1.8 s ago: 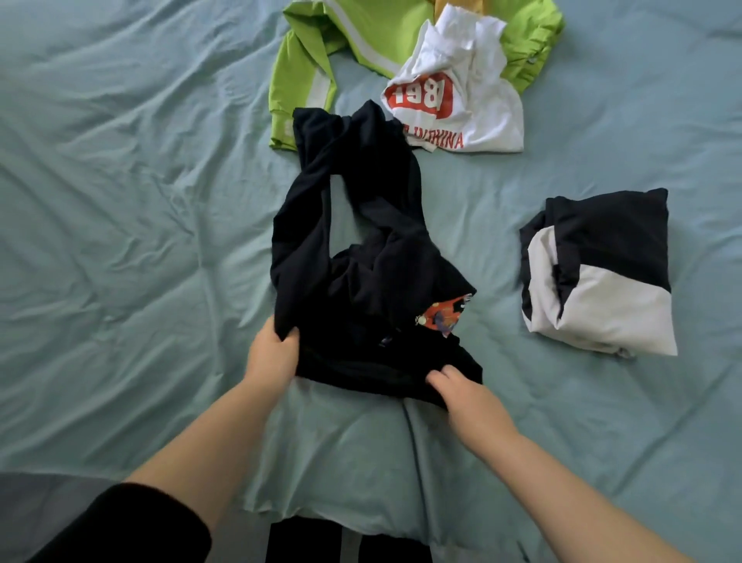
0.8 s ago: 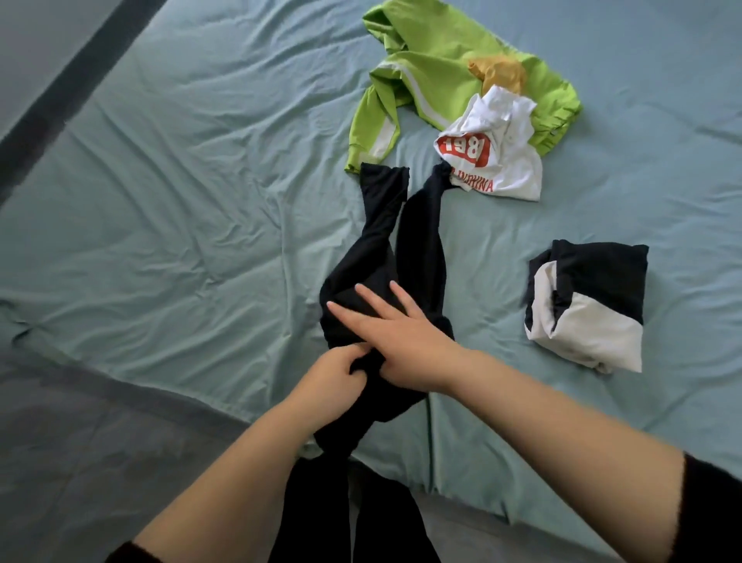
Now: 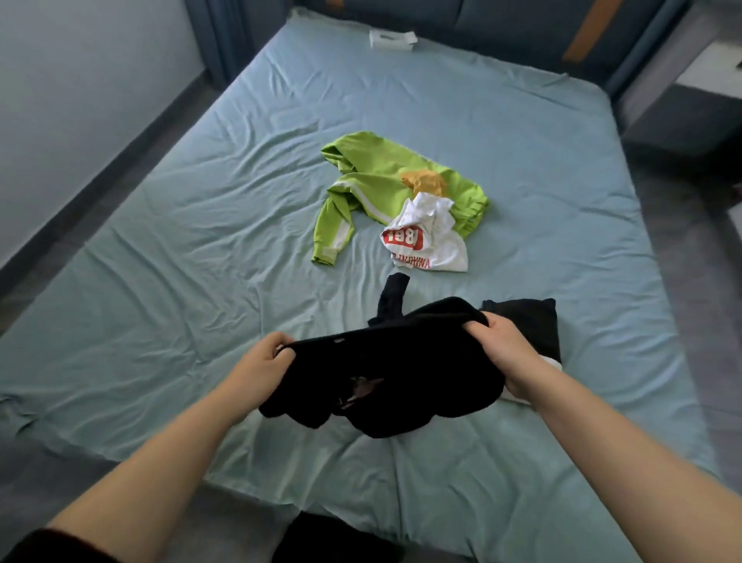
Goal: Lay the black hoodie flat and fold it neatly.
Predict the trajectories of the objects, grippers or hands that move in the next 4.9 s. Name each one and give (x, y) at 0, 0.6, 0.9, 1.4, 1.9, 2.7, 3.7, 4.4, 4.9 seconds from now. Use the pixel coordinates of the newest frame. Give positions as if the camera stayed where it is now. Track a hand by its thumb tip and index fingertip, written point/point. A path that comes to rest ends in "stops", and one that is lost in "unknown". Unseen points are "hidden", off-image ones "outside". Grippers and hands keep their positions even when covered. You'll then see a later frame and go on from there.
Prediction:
black sweatshirt with colorful print: (388, 371) (455, 372) (458, 344) (476, 318) (443, 308) (399, 377) (373, 356) (375, 329) (377, 337)
left hand: (293, 350)/(298, 356) (318, 308)/(325, 322) (343, 234)/(345, 234) (401, 157)/(361, 171) (315, 125)/(318, 131) (330, 261)/(317, 268) (327, 256)/(329, 259) (366, 324)/(344, 287) (271, 354)/(272, 361)
right hand: (453, 320)/(445, 327) (558, 307)/(552, 313) (590, 291)/(582, 273) (654, 256)/(608, 225) (645, 197)/(616, 198) (517, 273)/(517, 296) (440, 270)/(434, 272) (374, 327)/(389, 305) (318, 385)/(324, 354)

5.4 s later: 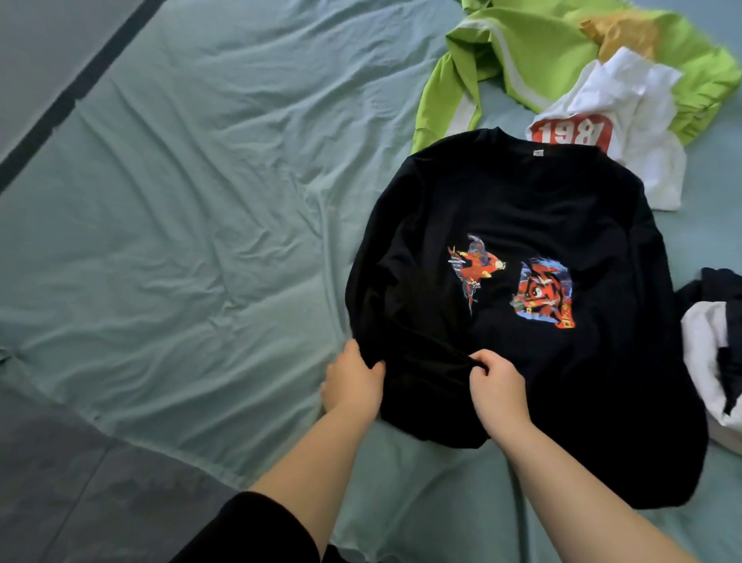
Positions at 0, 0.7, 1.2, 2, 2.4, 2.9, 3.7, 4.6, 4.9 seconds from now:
black sweatshirt with colorful print: (516, 319) (500, 294) (511, 304) (523, 321) (525, 338) (508, 361) (503, 360) outside (572, 384)
left hand: (381, 359)/(360, 349) (150, 171)/(184, 159) (417, 425)/(367, 360) (388, 414)/(389, 423) (358, 410)/(349, 423) (284, 456)/(275, 455) (538, 533)/(485, 451) outside outside
right hand: (484, 373)/(461, 365) (402, 331)/(395, 309) (484, 429)/(475, 423) (526, 362)/(501, 355) (588, 484)/(572, 466) outside (623, 478)/(638, 474) outside outside

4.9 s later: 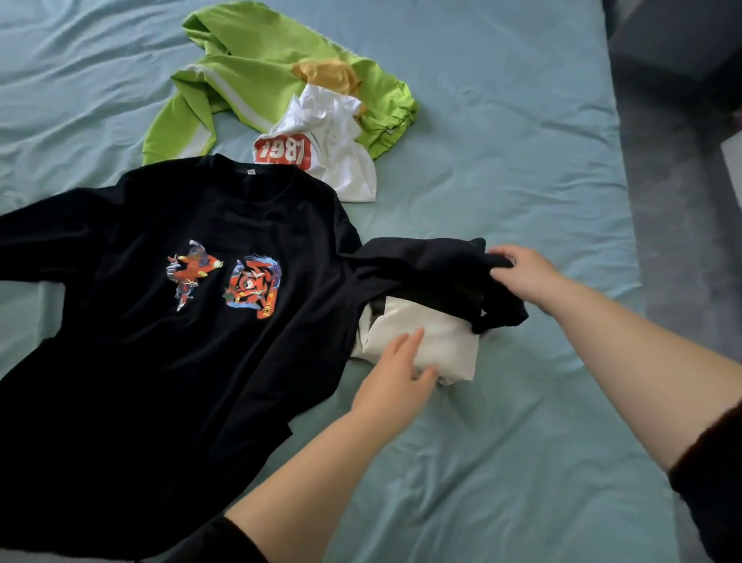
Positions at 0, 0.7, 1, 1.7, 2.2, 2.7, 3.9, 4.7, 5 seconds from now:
black sweatshirt with colorful print: (203, 337) (197, 330) (191, 332) (198, 339) (207, 348) (206, 345) (305, 300) (277, 314) (272, 318)
left hand: (434, 366)/(422, 326) (282, 441)/(247, 407) (233, 431)/(238, 416) (245, 458)/(253, 435) (279, 427)/(269, 380) (333, 451)/(303, 376) (494, 287)/(463, 236) (486, 331)/(474, 278) (464, 352)/(454, 300)
right hand: (496, 272)/(485, 255) (278, 398)/(284, 392) (291, 395)/(293, 406) (301, 501)/(305, 495) (304, 443)/(322, 408) (366, 436)/(362, 443) (675, 218)/(651, 220) (552, 354)/(549, 346) (505, 308)/(501, 317)

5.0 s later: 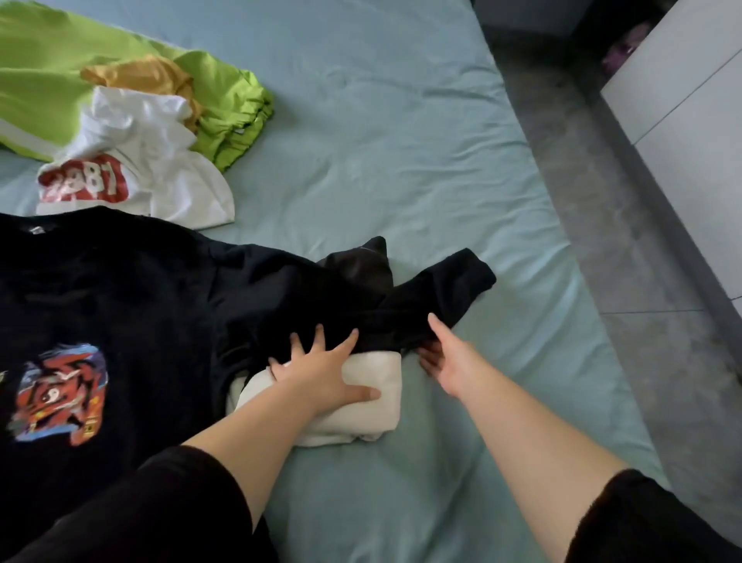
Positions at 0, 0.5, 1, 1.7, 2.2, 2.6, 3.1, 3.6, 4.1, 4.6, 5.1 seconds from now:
black sweatshirt with colorful print: (52, 447) (6, 465) (1, 461) outside (49, 465) (71, 461) (69, 456) (25, 477) (19, 467) (11, 460) (60, 474)
left hand: (379, 393)/(356, 325) (378, 379)/(353, 315) (483, 329)/(450, 256) (243, 114)/(245, 112) outside outside outside outside/(4, 300) (173, 287)/(164, 282) (212, 244)/(217, 245) (54, 367)/(57, 309)
right hand: (420, 317)/(420, 329) (492, 268)/(492, 260) (617, 190)/(602, 176) (307, 318)/(247, 351) (182, 348)/(205, 348) (94, 379)/(103, 376) (95, 386)/(97, 383) (101, 372)/(124, 382) (195, 384)/(195, 390) (214, 378)/(210, 387) (89, 346)/(113, 304)

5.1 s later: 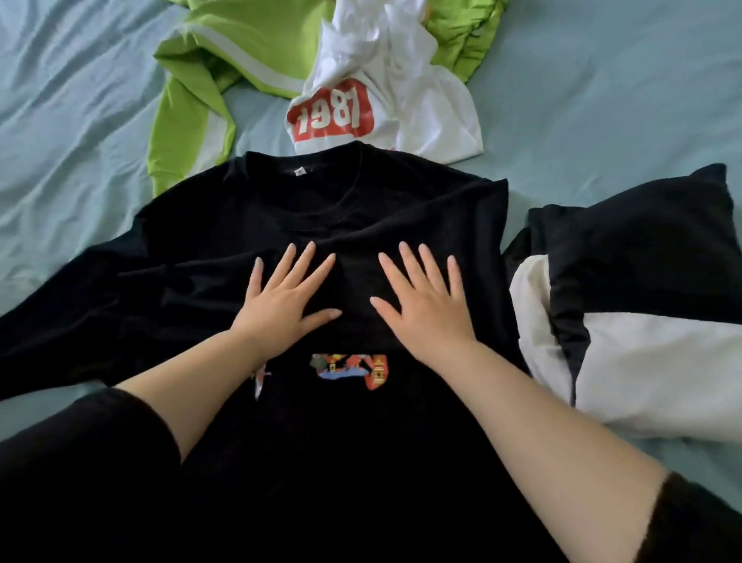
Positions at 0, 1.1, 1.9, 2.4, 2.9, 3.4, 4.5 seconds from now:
black sweatshirt with colorful print: (319, 400) (306, 389) (301, 399) (276, 407) (193, 383) (141, 394) (67, 424)
left hand: (339, 311)/(331, 253) (164, 282)/(161, 275) (174, 337)/(195, 299) (20, 354)/(22, 328) outside outside outside
right hand: (376, 294)/(385, 249) (376, 230)/(384, 230) (356, 341)/(330, 295) (86, 390)/(100, 327) (65, 393)/(91, 325) (39, 398)/(78, 329) outside

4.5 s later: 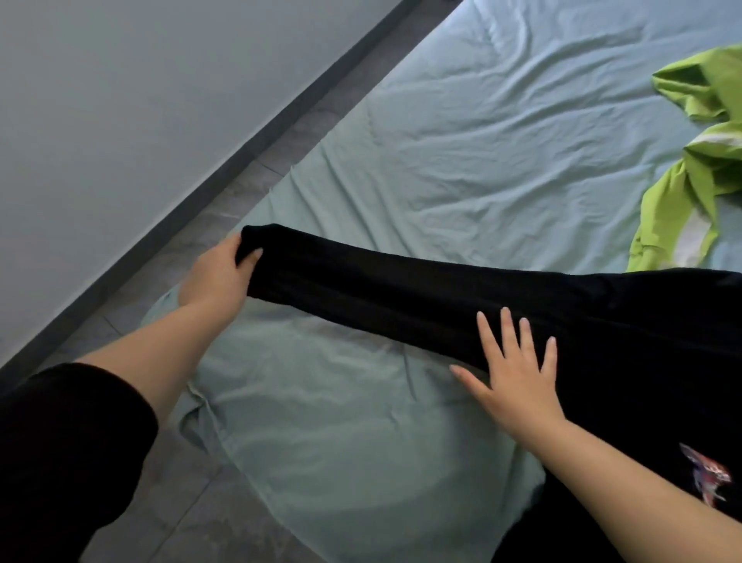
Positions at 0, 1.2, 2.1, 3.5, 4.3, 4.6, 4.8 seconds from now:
black sweatshirt with colorful print: (684, 476) outside outside outside outside outside outside
left hand: (256, 244)/(251, 243) (584, 398)/(577, 358) (706, 463)/(680, 390) outside outside outside outside
right hand: (456, 366)/(484, 314) (566, 335)/(559, 333) outside outside outside outside outside

